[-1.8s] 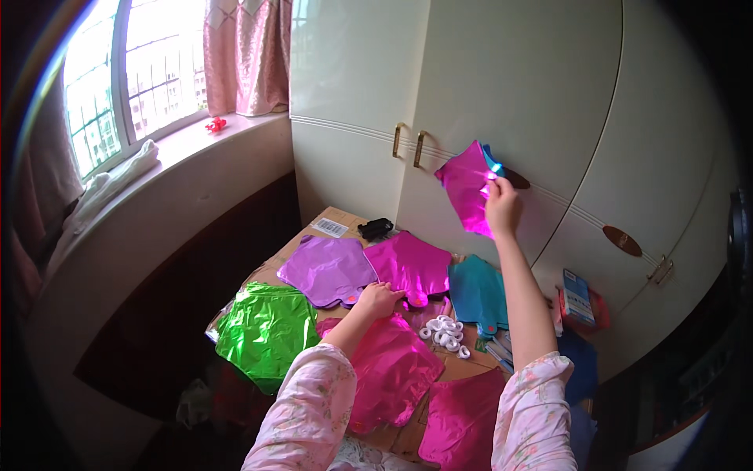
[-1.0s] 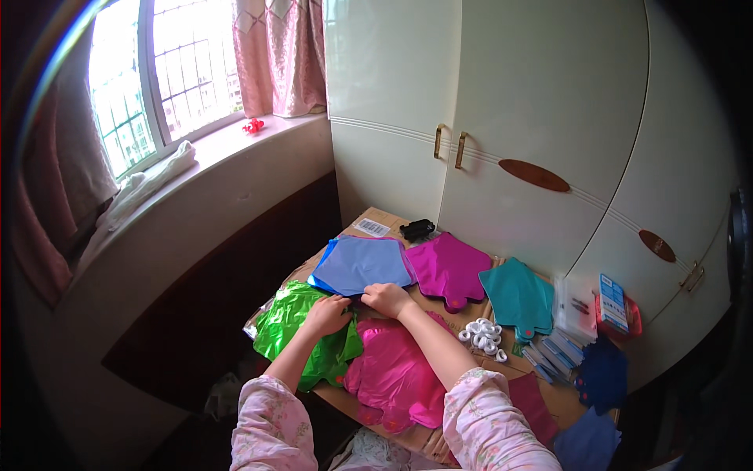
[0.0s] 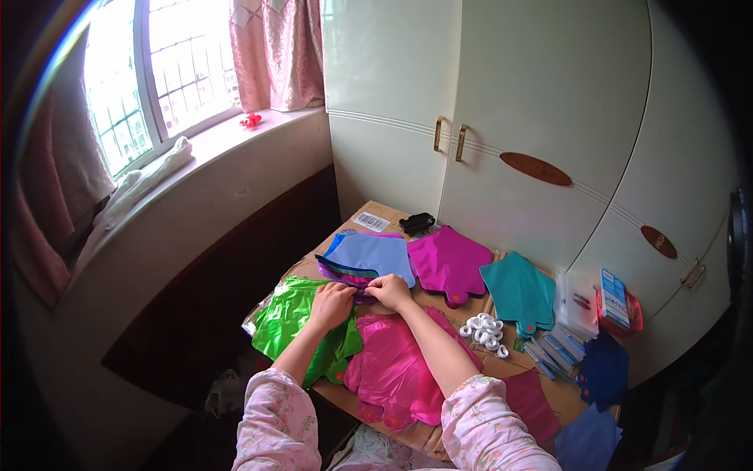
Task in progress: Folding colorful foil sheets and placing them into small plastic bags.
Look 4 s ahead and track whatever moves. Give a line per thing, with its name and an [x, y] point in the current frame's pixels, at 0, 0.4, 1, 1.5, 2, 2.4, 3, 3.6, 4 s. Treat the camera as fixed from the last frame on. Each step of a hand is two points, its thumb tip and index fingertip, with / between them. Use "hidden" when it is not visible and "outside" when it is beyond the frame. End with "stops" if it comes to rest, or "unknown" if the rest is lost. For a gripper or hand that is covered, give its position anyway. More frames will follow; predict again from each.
stack of colorful foil sheets: [371, 257] [373, 256] [374, 256] [420, 226] [349, 263] [310, 319] [308, 322] [312, 321] [326, 310]
purple foil sheet: [344, 280] [347, 273] [346, 273] [408, 218] [341, 256] hidden hidden hidden hidden
green foil sheet: [300, 327] [300, 327] [300, 327] [300, 327] [300, 327] hidden hidden [300, 367] [298, 329]
left hand: [352, 298]/[355, 291] [344, 283]/[334, 277] [356, 287]/[319, 264] [359, 288]/[321, 263] [319, 292]/[321, 288] [294, 332]/[292, 318] [288, 332]/[287, 318] [291, 374]/[292, 367] [303, 363]/[281, 331]
right hand: [367, 289]/[369, 287] [366, 286]/[371, 285] [366, 286]/[368, 281] [437, 213]/[436, 219] [329, 306]/[330, 305] [309, 372]/[312, 373] [318, 374]/[317, 372] [313, 364]/[312, 357] [322, 339]/[322, 336]

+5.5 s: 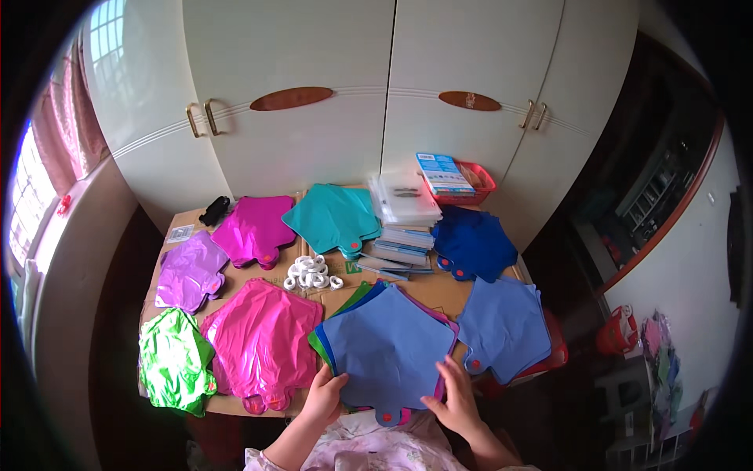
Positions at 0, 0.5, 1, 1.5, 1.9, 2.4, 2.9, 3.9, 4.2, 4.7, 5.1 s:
stack of colorful foil sheets: [386, 349] [377, 346] [373, 352] [372, 355] [370, 355] [374, 355] [374, 354] [369, 357] [377, 358] [383, 374] [385, 371]
green foil sheet: [320, 339] hidden hidden hidden hidden [338, 315] [335, 315] hidden hidden hidden hidden
left hand: [347, 375]/[348, 355] [325, 414]/[327, 394] [387, 412]/[399, 409] [388, 406]/[406, 410] [387, 405]/[407, 411] [391, 409]/[409, 415] [390, 410]/[405, 416] [389, 407]/[407, 410] [393, 404]/[408, 409] [384, 422]/[383, 434] [379, 416]/[402, 425]
right hand: [422, 396]/[441, 363] [421, 357]/[435, 329] [398, 330]/[406, 306] [378, 306]/[386, 289] [374, 310]/[378, 298] [388, 310]/[394, 295] [380, 301]/[389, 286] [361, 294]/[351, 293] [369, 303]/[362, 301] [365, 313]/[368, 309] [373, 303]/[386, 307]

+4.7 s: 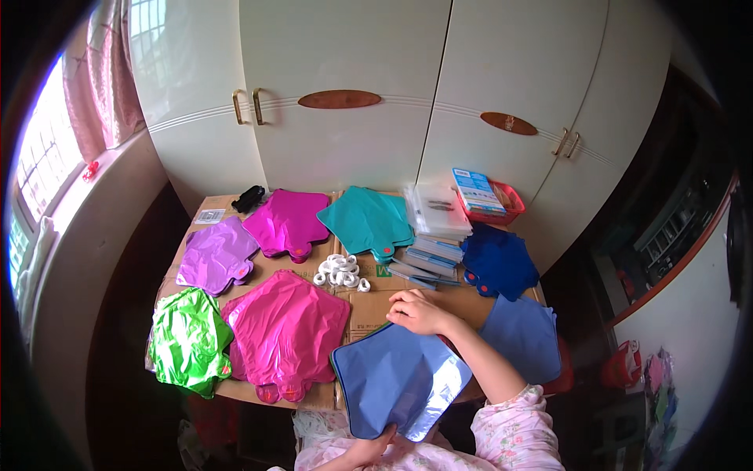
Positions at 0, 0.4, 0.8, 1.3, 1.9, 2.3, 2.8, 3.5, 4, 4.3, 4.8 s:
stack of colorful foil sheets: [398, 379] [401, 376] [403, 372] [404, 368] [403, 362] [400, 358] [398, 347] [400, 349] [403, 350] [411, 349] [411, 348]
left hand: [391, 426]/[389, 438] [389, 419]/[409, 431] [394, 414]/[416, 428] [396, 406]/[417, 421] [410, 412]/[416, 422] [413, 406]/[418, 415] [410, 398]/[412, 405] [368, 376]/[369, 371] [363, 346]/[349, 343] [384, 353]/[375, 350] [389, 354]/[385, 346]
right hand: [390, 318]/[392, 314] [398, 308]/[410, 314] [400, 303]/[412, 309] [402, 303]/[409, 308] [402, 301]/[404, 299] [397, 313]/[401, 303] [393, 350]/[389, 329] [388, 353]/[388, 324] [385, 357]/[380, 330] [386, 361]/[382, 330] [392, 352]/[387, 332]

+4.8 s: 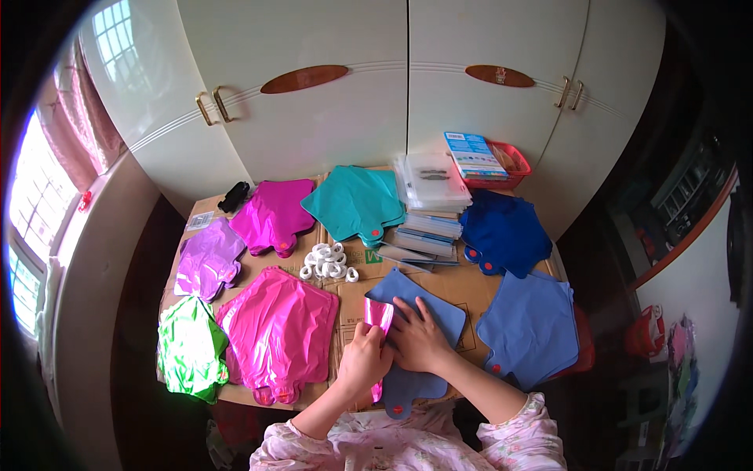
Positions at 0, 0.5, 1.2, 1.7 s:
left hand: [385, 348]/[380, 339] [397, 354]/[386, 343] [381, 362]/[381, 315] [383, 364]/[383, 316]
right hand: [389, 345]/[383, 323] [395, 325]/[403, 321] [402, 321]/[408, 319] [403, 318]/[409, 312]

